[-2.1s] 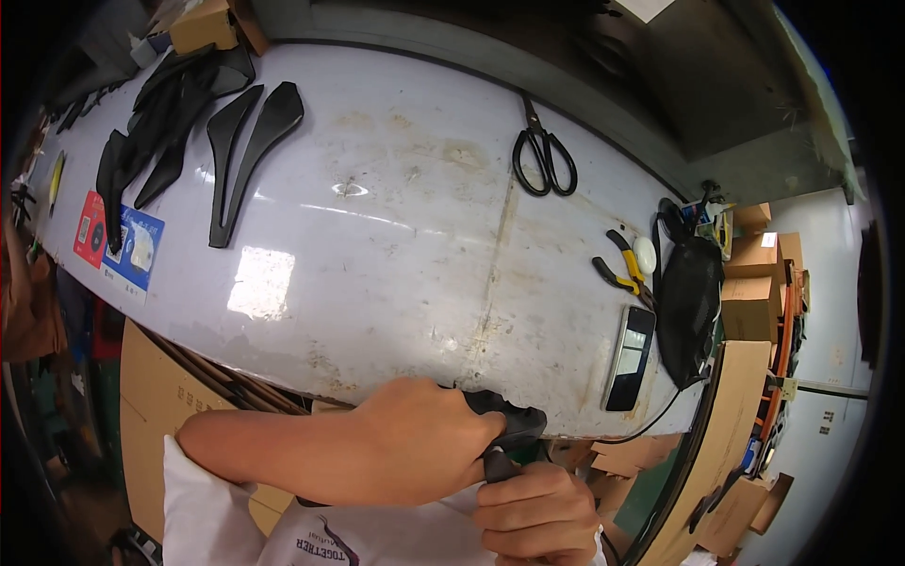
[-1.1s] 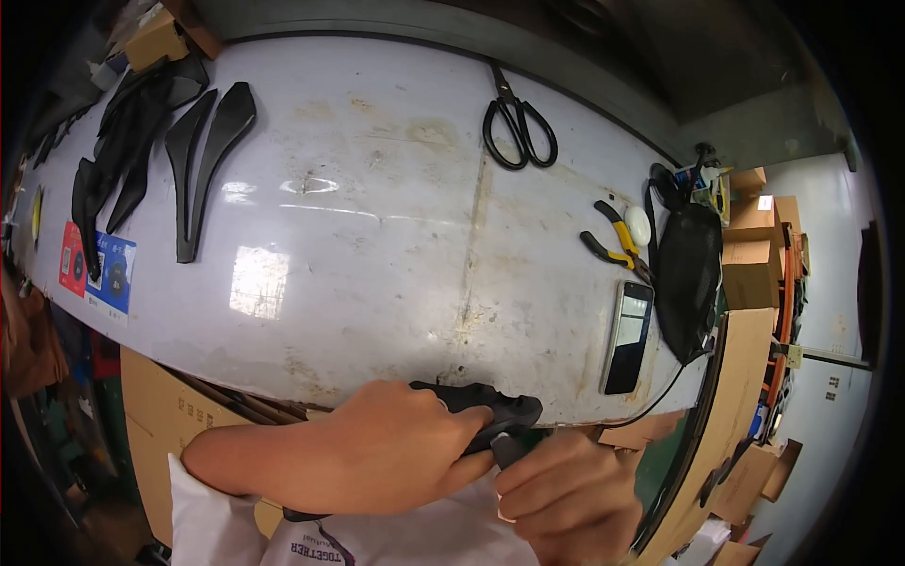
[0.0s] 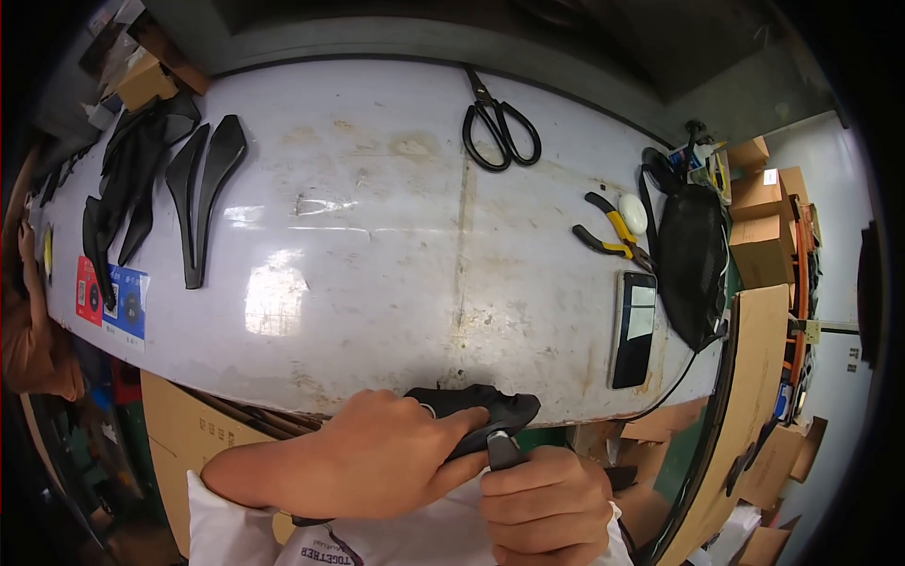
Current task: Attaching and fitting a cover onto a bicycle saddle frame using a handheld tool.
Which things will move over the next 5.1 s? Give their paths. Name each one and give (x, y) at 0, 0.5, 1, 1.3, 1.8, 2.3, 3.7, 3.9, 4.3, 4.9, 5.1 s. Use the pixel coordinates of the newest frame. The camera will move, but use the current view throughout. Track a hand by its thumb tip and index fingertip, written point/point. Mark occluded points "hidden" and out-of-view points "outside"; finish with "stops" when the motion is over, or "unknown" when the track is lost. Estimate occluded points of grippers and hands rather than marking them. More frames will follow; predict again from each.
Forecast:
black covered bicycle saddle: (467, 408) (463, 410) (430, 444) (460, 439) (513, 402) (505, 419) (557, 376) (544, 397) (422, 483) (445, 438) (445, 439)
scraper tool with taped handle: (505, 453) (493, 442) (509, 454) (467, 483) (446, 496) (559, 478) (526, 532) (517, 529) (518, 503) (441, 454) (443, 454)
left hand: (474, 461)/(469, 418) (468, 460)/(463, 414) (359, 522)/(372, 464) (389, 525)/(409, 471) (432, 485)/(464, 424) (429, 486)/(461, 434) (495, 480)/(523, 393) (482, 482)/(511, 402) (406, 520)/(420, 451) (472, 439)/(471, 427) (475, 443)/(471, 430)
right hand: outside/(515, 552) (516, 551)/(520, 527) outside/(517, 544) outside outside (557, 537)/(557, 509) outside/(529, 565) outside/(514, 565) outside/(578, 551) (454, 565)/(468, 535) (449, 562)/(465, 537)

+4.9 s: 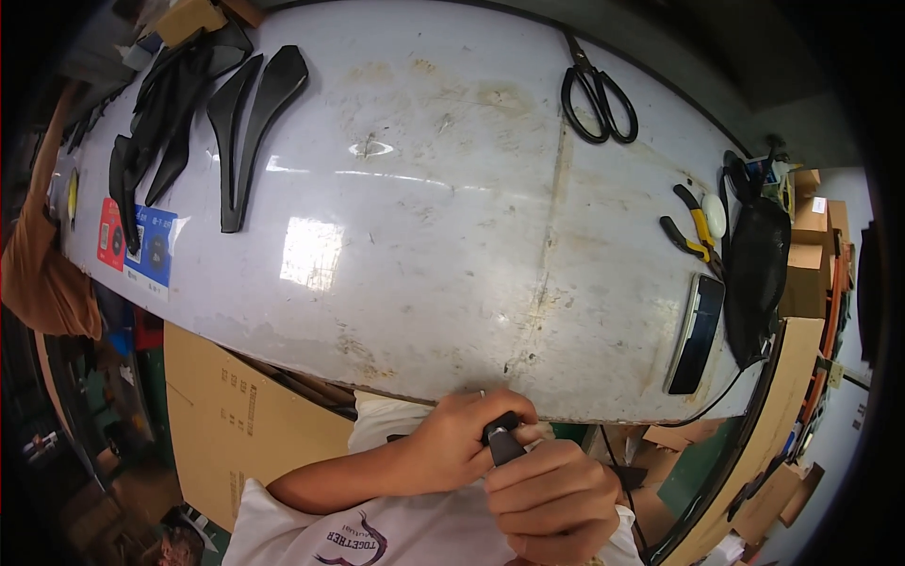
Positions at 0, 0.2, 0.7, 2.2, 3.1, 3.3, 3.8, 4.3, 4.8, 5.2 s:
black covered bicycle saddle: (501, 426) (501, 427) (487, 435) (466, 441) (472, 436) (472, 436) (467, 425) (451, 466) (480, 362) (471, 361)
scraper tool with taped handle: (508, 450) (507, 449) (517, 463) (509, 445) (540, 470) (524, 459) (649, 388) (620, 269) stops
left hand: (531, 430)/(530, 417) (533, 435)/(530, 420) (512, 437)/(519, 428) (493, 442)/(513, 420) (505, 435)/(519, 417) (511, 431)/(524, 415) (439, 410)/(489, 382) (159, 494)/(306, 526) (509, 409)/(446, 283) (524, 422)/(477, 320)
right hand: outside/(525, 541) outside/(520, 543) (563, 537)/(565, 524) (540, 564)/(535, 539) outside/(559, 552) outside/(540, 545) (609, 399)/(637, 361) (500, 459)/(488, 418) (536, 417)/(563, 396) (528, 424)/(553, 399)

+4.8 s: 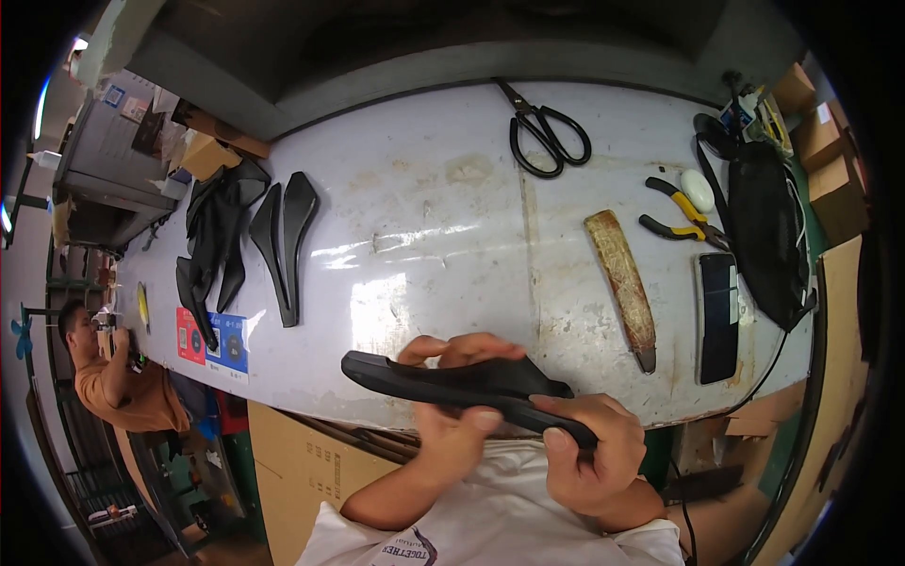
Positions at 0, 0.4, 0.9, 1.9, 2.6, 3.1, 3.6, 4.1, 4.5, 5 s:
black covered bicycle saddle: (474, 389) (470, 390) (453, 401) hidden hidden hidden hidden hidden hidden hidden
black V-shaped saddle cover: (284, 236) (284, 236) (284, 236) (310, 237) (599, 342) (713, 249) (350, 206) (374, 202) (361, 205) (369, 203)
glossy black saddle base shell: hidden hidden hidden hidden hidden hidden hidden outside outside (508, 327)
left hand: (494, 421)/(441, 334) (511, 431)/(478, 358) (464, 419)/(424, 378) (329, 299)/(291, 275) (511, 65)/(504, 60) outside (350, 154)/(379, 170) (376, 148)/(413, 146) (360, 151)/(389, 157) (360, 150)/(393, 143)
right hand: (540, 429)/(559, 407) (532, 436)/(551, 411) (491, 455)/(515, 409) (771, 366)/(771, 337) (686, 338)/(678, 324) (803, 297)/(786, 278) (639, 47)/(632, 38) outside outside (521, 412)/(530, 370)

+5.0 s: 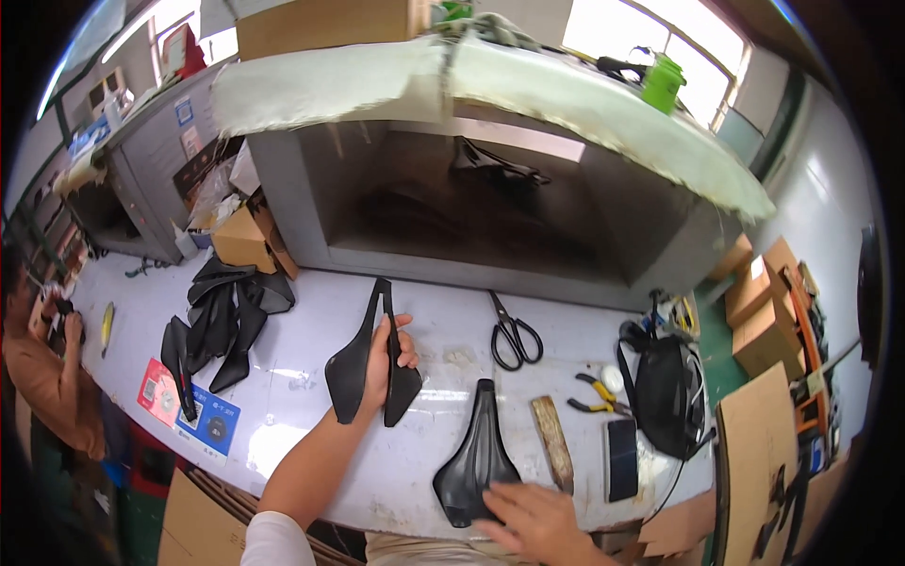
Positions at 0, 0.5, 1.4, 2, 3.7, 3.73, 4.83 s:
black V-shaped saddle cover: (373, 359) (414, 497) (511, 512) (475, 501) (489, 493) (488, 493) (500, 502)
glossy black saddle base shell: (478, 464) (471, 506) (502, 482) (478, 500) (481, 506) (480, 506) (489, 505)
left hand: (382, 318)/(406, 321) (436, 458)/(446, 442) (503, 510)/(507, 465) (463, 513)/(467, 469) (469, 494)/(479, 440) (466, 492)/(477, 438) (484, 469)/(485, 425)
right hand: (482, 519)/(490, 491) (464, 535)/(469, 495) (512, 522)/(535, 479) (491, 514)/(495, 473) (495, 513)/(499, 467) (498, 519)/(501, 470) outside/(515, 512)

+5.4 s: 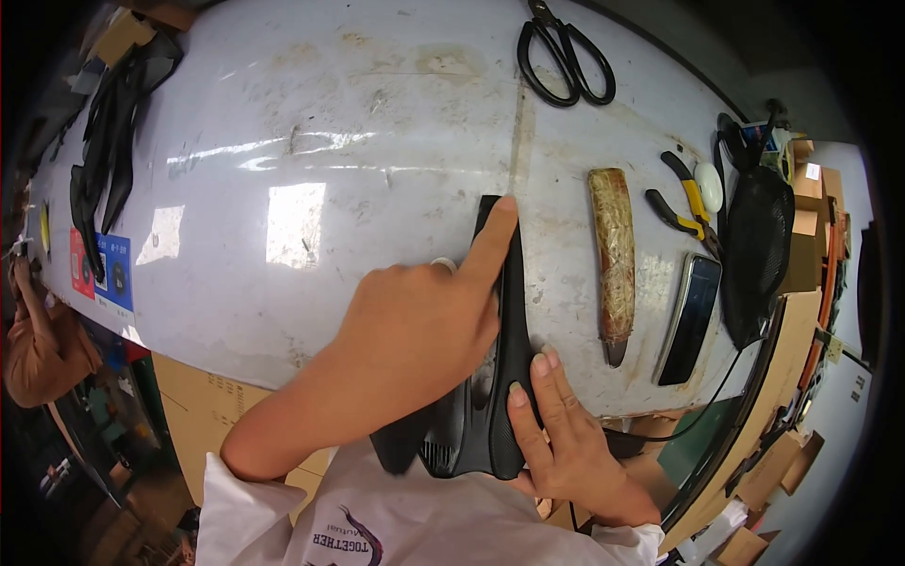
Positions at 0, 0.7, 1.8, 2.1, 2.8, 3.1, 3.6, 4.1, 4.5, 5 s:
black V-shaped saddle cover: (498, 361) (471, 330) (456, 334) (466, 336) (427, 440) (458, 484) (472, 486) (529, 436) (452, 417) (461, 467)
glossy black saddle base shell: (478, 375) (473, 338) (456, 342) (468, 344) (430, 440) (458, 484) (472, 486) (529, 436) (444, 406) (461, 456)
left hand: (472, 308)/(489, 218) (431, 511)/(441, 486) (440, 465)/(429, 369) (434, 436)/(421, 344) (414, 430)/(431, 417) (455, 482)/(462, 476) (462, 511)/(446, 496) (376, 490)/(455, 414) (390, 374)/(413, 328) (458, 445)/(471, 385)
right hand: (494, 458)/(518, 383) (483, 441)/(504, 365) (481, 441)/(495, 372) (470, 445)/(506, 371) (495, 543)/(484, 482) (504, 422)/(465, 411) (484, 487)/(487, 471) (550, 467)/(532, 444) (579, 386)/(567, 339) (497, 425)/(497, 373)

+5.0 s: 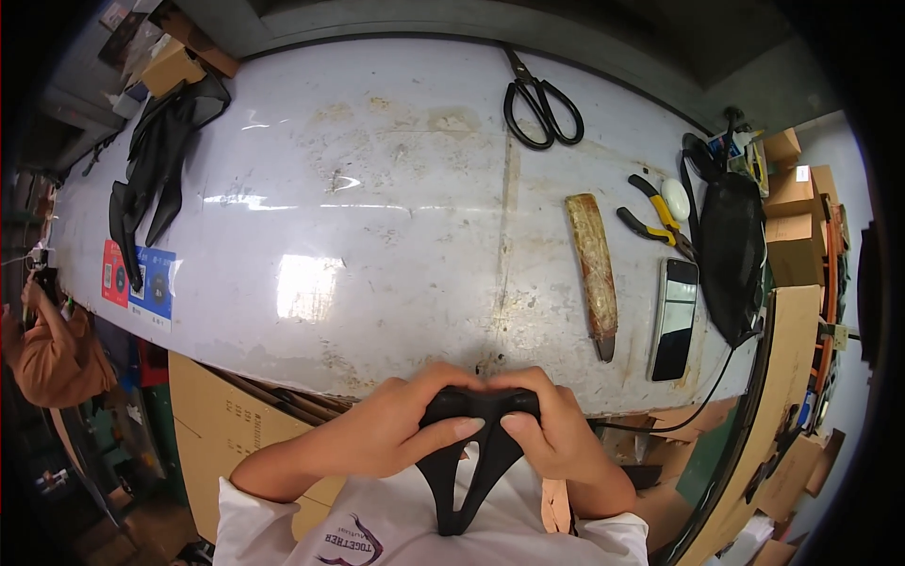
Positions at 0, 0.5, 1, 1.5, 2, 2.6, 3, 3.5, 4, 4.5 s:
scraper tool with taped handle: (595, 275) (595, 275) (665, 407) (539, 474) (537, 447) (537, 443) (600, 464) (616, 454) (583, 495) (643, 447)
black V-shaped saddle cover: (474, 446) (480, 449) (473, 450) (470, 456) (475, 451) (485, 442) (492, 431) (491, 429) (481, 436) (456, 358)
glossy black saddle base shell: (474, 436) (480, 449) (473, 450) (470, 456) (475, 451) (485, 442) (492, 431) (491, 429) (481, 436) (456, 361)
left hand: (471, 425)/(481, 373) (510, 427)/(520, 358) (519, 426)/(523, 402) (509, 419)/(522, 403) (499, 423)/(520, 406) (489, 428)/(514, 409) (488, 417)/(509, 397) (492, 421)/(508, 398) (474, 418)/(485, 402) (358, 390)/(353, 344)
right hand: (504, 408)/(502, 361) (544, 336)/(556, 302) (650, 384)/(653, 348) (484, 525)/(517, 503) (494, 534)/(539, 506) (538, 555)/(542, 522) (600, 481)/(572, 489) (607, 470)/(578, 463) (555, 506)/(542, 493) (608, 450)/(613, 412)

